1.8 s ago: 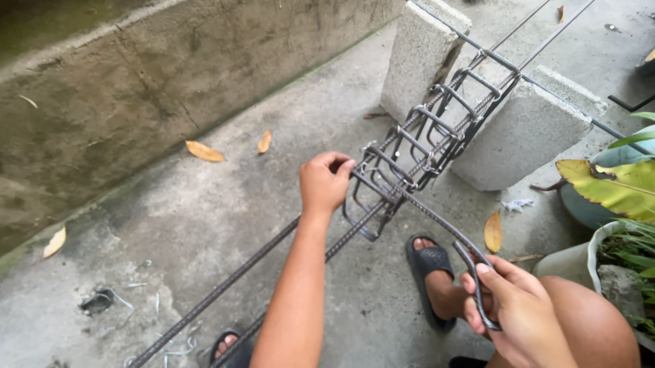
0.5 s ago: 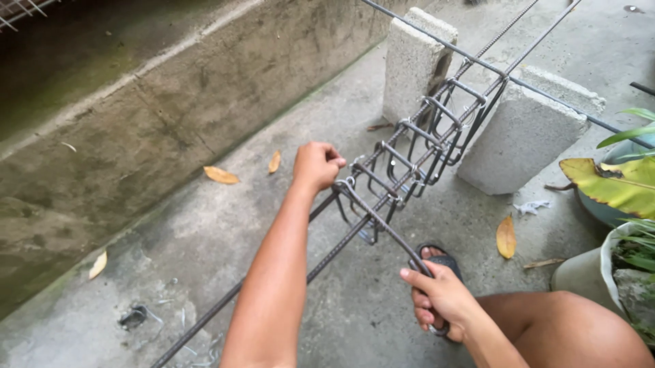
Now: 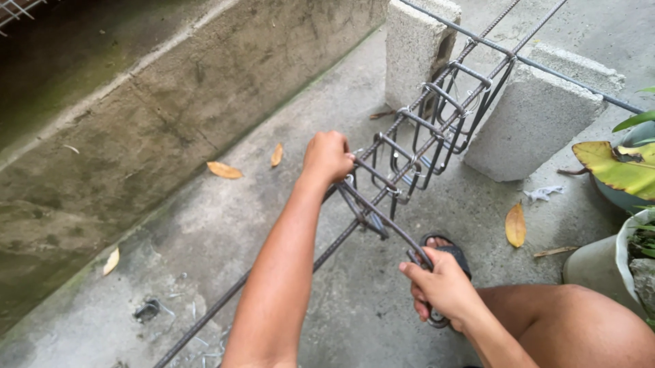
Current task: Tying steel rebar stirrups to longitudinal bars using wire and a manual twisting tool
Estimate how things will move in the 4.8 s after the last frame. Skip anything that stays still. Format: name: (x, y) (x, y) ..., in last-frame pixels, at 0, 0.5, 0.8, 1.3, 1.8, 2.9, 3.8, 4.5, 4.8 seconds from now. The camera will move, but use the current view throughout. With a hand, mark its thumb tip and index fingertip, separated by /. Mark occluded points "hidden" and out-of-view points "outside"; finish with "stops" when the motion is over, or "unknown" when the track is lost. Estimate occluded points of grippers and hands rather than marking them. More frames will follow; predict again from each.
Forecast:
rebar hook twisting tool: (401, 235) (397, 236) (397, 237) (410, 234) (413, 151) (325, 195) (363, 180) (360, 177) (333, 197)
short silver tie wire: (350, 178) (344, 176) (348, 178) (337, 178) hidden (261, 206) (248, 241) (248, 247) (264, 251)
rectangular steel stirrup: (365, 210) (365, 210) (365, 210) (365, 210) (354, 207) (342, 222) (343, 224) (313, 239) (313, 239)
left hand: (347, 160)/(345, 157) (340, 158)/(335, 156) (348, 161)/(345, 158) (323, 168)/(322, 170) (321, 177)/(318, 177) (242, 179)/(249, 181) (224, 217)/(238, 213) (233, 242)/(240, 236) (283, 269)/(275, 265)
right hand: (405, 267)/(412, 275) (405, 269)/(412, 276) (399, 269)/(408, 275) (424, 268)/(420, 269) (418, 221)/(429, 206) (349, 218)/(353, 207) (362, 223)/(381, 208) (356, 206)/(353, 210) (329, 236)/(323, 249)

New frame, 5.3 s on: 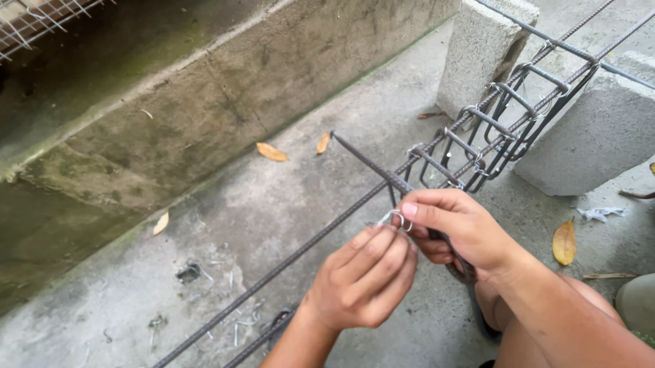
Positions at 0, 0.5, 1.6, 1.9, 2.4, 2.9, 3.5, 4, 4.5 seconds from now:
rebar hook twisting tool: (400, 186) (394, 189) (400, 164) (410, 158) (400, 179) (406, 178) (402, 183) (405, 162) (511, 121)
short silver tie wire: (397, 218) (390, 219) (388, 214) (396, 217) (386, 208) (378, 220) (379, 217) (374, 216) (354, 179)
left hand: (410, 250)/(412, 247) (375, 215)/(387, 208) (384, 230)/(383, 225) (391, 233)/(391, 226) (374, 218)/(378, 212) (358, 199)/(369, 209) (375, 205)/(378, 225) (367, 194)/(377, 213) (344, 167)/(344, 182)
right hand: (410, 207)/(403, 223) (402, 211)/(393, 218) (397, 217)/(385, 212) (404, 217)/(393, 216) (400, 219)/(386, 212) (380, 231)/(399, 228) (382, 225)/(383, 224) (382, 219)/(384, 214) (492, 158)/(492, 115)

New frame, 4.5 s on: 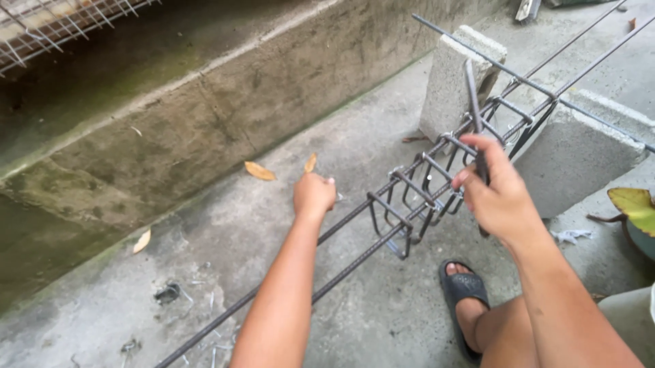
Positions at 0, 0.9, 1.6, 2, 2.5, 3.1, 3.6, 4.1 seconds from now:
rebar hook twisting tool: (479, 143) (397, 189) (457, 153) (446, 165) (458, 166) (458, 164) (466, 162) (449, 164)
short silver tie wire: (338, 194) (368, 185) (367, 177) (371, 183) (371, 186) stops
left hand: (328, 182)/(328, 197) (359, 171)/(366, 181) (364, 176)/(367, 167) (370, 179)/(376, 172) (365, 182)/(368, 181) (364, 191)/(369, 183) (368, 192)/(379, 183) (365, 188)/(365, 183)
right hand: (463, 176)/(462, 137) (394, 221)/(396, 213) (451, 194)/(443, 176) (444, 204)/(434, 189) (458, 200)/(446, 192) (458, 204)/(447, 188) (471, 200)/(457, 184) (457, 200)/(444, 187)

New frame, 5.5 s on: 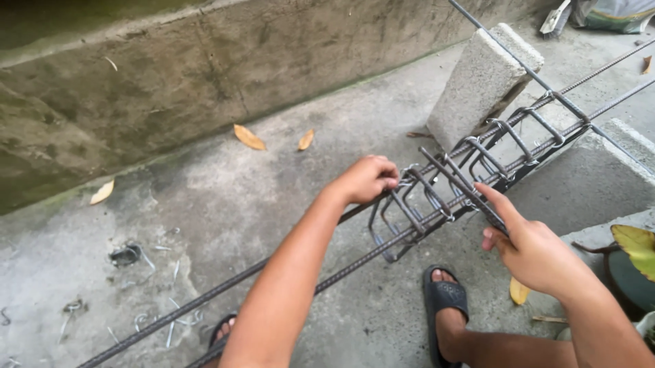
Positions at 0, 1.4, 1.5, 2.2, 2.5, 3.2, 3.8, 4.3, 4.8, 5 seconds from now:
rebar hook twisting tool: (477, 200) (481, 221) (484, 215) (489, 186) (491, 194) (491, 197) (487, 214) (480, 233) (450, 249) (447, 254)
short silver tie wire: (399, 185) (400, 181) (399, 183) (402, 181) (400, 182) (398, 179) (397, 177) (402, 174) stops
left hand: (392, 185)/(394, 184) (399, 173)/(405, 177) (398, 173)/(405, 176) (401, 172)/(408, 173) (399, 173)/(407, 175) (401, 174)/(405, 174) (395, 168)/(399, 172) (399, 169)/(403, 169) (401, 172)/(408, 172) (408, 175)/(408, 178)
right hand: (494, 237)/(480, 187) (541, 233)/(521, 208) (523, 228)/(526, 206) (528, 196)/(524, 179) (539, 195)/(532, 178) (518, 186)/(528, 179) (519, 223)/(527, 215) (489, 246)/(508, 257) (463, 272)/(478, 289) (455, 269)/(486, 285)

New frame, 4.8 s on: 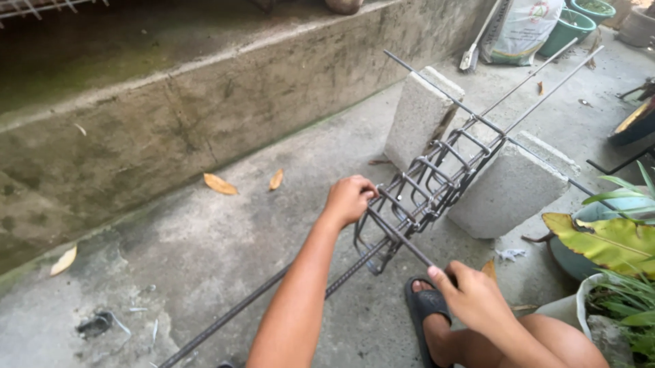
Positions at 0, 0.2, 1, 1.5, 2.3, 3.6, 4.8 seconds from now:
rebar hook twisting tool: (422, 257) (420, 261) (451, 250) (456, 242) (450, 226) (426, 260) (432, 261)
short silver tie wire: (376, 195) (374, 198) (366, 208) (380, 205) (375, 203) (370, 206) (370, 206)
rectangular steel stirrup: (376, 240) (376, 240) (376, 240) (376, 240) (376, 240) (363, 252) (364, 244)
left hand: (369, 197)/(375, 196) (375, 198)/(376, 201) (353, 201)/(357, 198) (375, 205)/(375, 200) (365, 203)/(366, 202) (370, 248)/(349, 212) (361, 218)/(362, 202)
right hand: (435, 274)/(451, 287) (428, 273)/(455, 281) (440, 245)/(475, 247) (447, 238)/(484, 242) (450, 218)/(477, 219) (421, 261)/(457, 266) (435, 263)/(460, 265)

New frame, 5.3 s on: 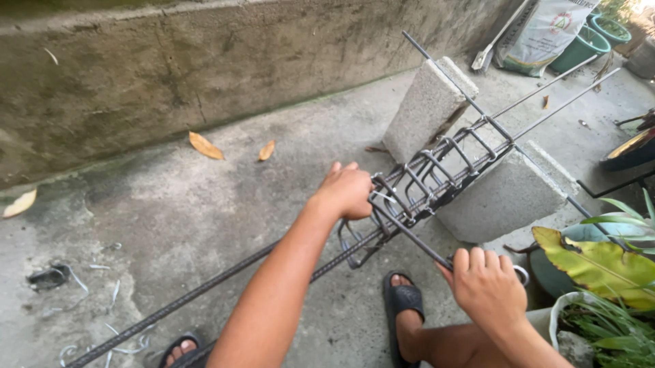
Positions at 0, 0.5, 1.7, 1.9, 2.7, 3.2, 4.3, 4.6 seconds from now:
rebar hook twisting tool: (438, 258) (444, 254) (439, 256) (440, 253) (461, 225) (459, 255) (483, 189) (454, 255)
rectangular steel stirrup: (362, 234) (365, 231) (371, 234) (369, 238) (372, 224) (376, 223) (374, 219) (375, 216)
left hand: (359, 204)/(363, 201) (367, 187)/(370, 186) (368, 205)/(385, 191) (358, 199)/(357, 177) (389, 258)/(359, 208) (384, 266)/(352, 201) (378, 260)/(351, 196) (385, 252)/(348, 195)
right hand: (442, 261)/(468, 265) (458, 271)/(466, 247) (446, 271)/(469, 280) (446, 267)/(467, 279) (494, 243)/(521, 245) (465, 259)/(495, 264) (490, 186)/(514, 211) (477, 273)/(483, 287)

